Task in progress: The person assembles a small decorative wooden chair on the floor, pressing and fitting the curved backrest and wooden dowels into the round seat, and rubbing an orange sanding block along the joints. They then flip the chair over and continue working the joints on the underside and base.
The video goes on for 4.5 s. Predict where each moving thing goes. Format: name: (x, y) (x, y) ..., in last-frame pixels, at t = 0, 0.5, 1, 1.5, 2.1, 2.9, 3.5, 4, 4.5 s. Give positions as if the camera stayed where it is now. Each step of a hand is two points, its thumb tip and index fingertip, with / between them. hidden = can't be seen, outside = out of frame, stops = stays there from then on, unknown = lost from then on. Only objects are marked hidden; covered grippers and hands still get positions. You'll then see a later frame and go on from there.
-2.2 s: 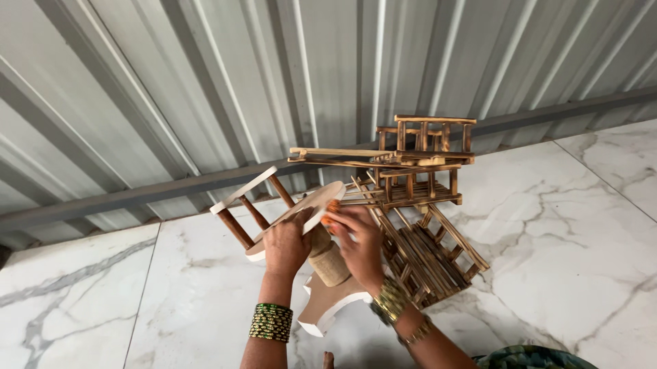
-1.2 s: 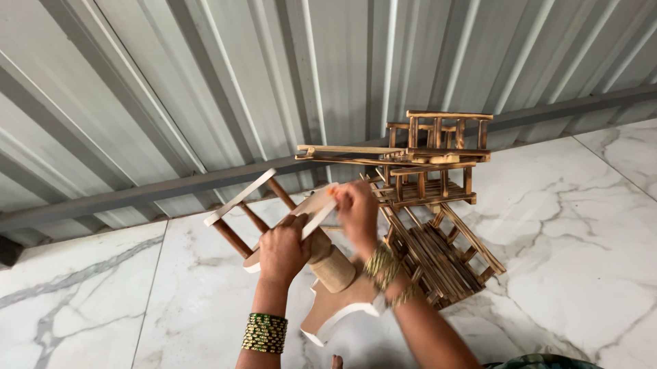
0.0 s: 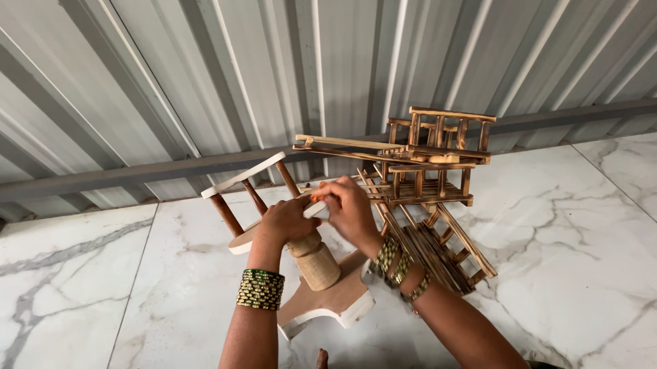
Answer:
small orange sanding pad: (315, 198) (316, 210) (313, 210) (327, 224) (323, 244) hidden hidden (347, 267) (339, 288)
left hand: (320, 222)/(313, 199) (309, 222)/(310, 198) (314, 229)/(308, 220) (309, 229)/(318, 202) (328, 226)/(326, 204) (329, 222)/(315, 205) (334, 217)/(321, 203) (331, 220)/(318, 204) (337, 223)/(324, 205)
right hand: (327, 197)/(318, 193) (326, 213)/(319, 210) (318, 220)/(312, 213) (334, 209)/(330, 209) (341, 213)/(335, 206) (289, 243)/(296, 216) (300, 268)/(322, 229) (351, 277)/(343, 272) (347, 291)/(339, 287)

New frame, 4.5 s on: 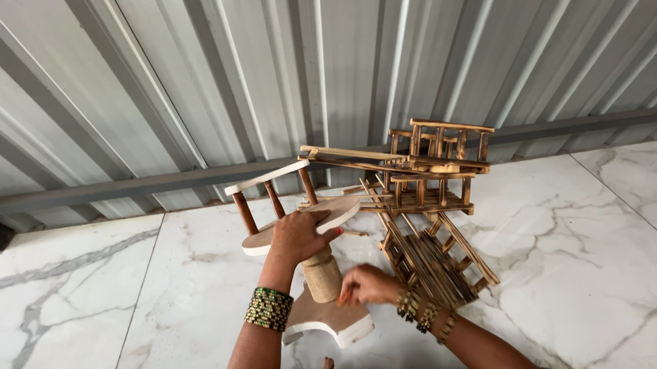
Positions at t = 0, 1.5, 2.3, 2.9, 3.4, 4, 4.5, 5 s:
small wooden pedestal chair with round seat: (314, 256) (316, 257) (309, 252) (304, 247) (299, 244) (300, 245) (301, 245) (296, 248)
small orange sanding pad: (343, 297) hidden (368, 258) (349, 277) (358, 287) (342, 313) (356, 283) (360, 266)
left hand: (341, 233)/(327, 215) (342, 234)/(329, 216) (330, 223)/(317, 209) (316, 221)/(313, 204) (310, 212)/(302, 199) (310, 212)/(302, 199) (313, 212)/(304, 198) (301, 225)/(293, 199)
right hand: (351, 300)/(343, 297) (348, 296)/(340, 298) (368, 257)/(363, 257) (364, 273)/(355, 266) (364, 305)/(355, 298) (352, 318)/(345, 317) (361, 296)/(354, 294) (370, 269)/(362, 265)

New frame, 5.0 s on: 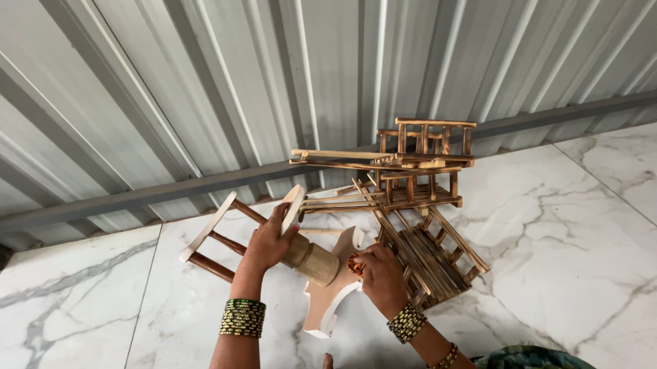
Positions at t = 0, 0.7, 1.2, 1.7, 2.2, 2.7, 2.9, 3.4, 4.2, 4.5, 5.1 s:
small wooden pedestal chair with round seat: (294, 249) (306, 254) (307, 252) (315, 250) (318, 250) (322, 253) (312, 249) (304, 261) (309, 267) stops
small orange sanding pad: (356, 263) hidden hidden hidden hidden (344, 219) (332, 205) (304, 243) (341, 224) (334, 232) (341, 215)
left hand: (297, 226)/(288, 202) (312, 223)/(298, 199) (315, 222)/(302, 198) (329, 225)/(322, 198) (319, 240)/(326, 210) (323, 238)/(326, 211) (309, 235)/(310, 217) (293, 247)/(305, 219) (315, 262)/(314, 230) (314, 251)/(314, 231) (313, 261)/(315, 231)
right hand: (366, 265)/(358, 262) (323, 287)/(323, 287) (326, 295)/(331, 297) (360, 260)/(355, 254) (351, 271)/(343, 270) (352, 205)/(346, 203) (334, 213)/(328, 209) (324, 225)/(313, 219) (342, 233)/(335, 215) (337, 230)/(329, 210) (346, 213)/(340, 209)

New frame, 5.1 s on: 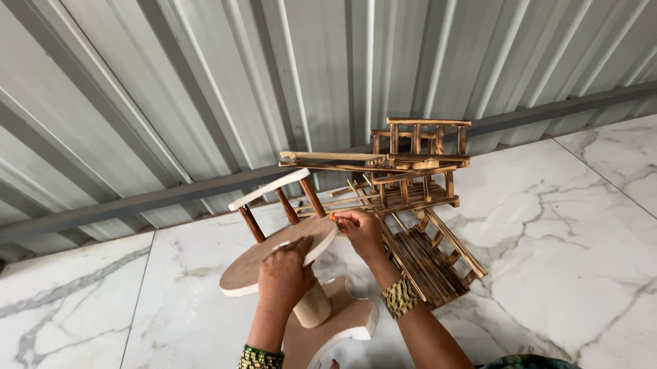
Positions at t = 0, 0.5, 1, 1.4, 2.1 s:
small orange sanding pad: (335, 218) (334, 216) (343, 226) (304, 246) (339, 223)
left hand: (307, 267)/(308, 236) (303, 268)/(306, 237) (305, 274)/(306, 239) (305, 276)/(299, 260) (306, 277)/(308, 243)
right hand: (341, 217)/(333, 212) (340, 210)/(336, 211) (345, 224)/(342, 216) (314, 259)/(305, 252) (345, 225)/(336, 219)

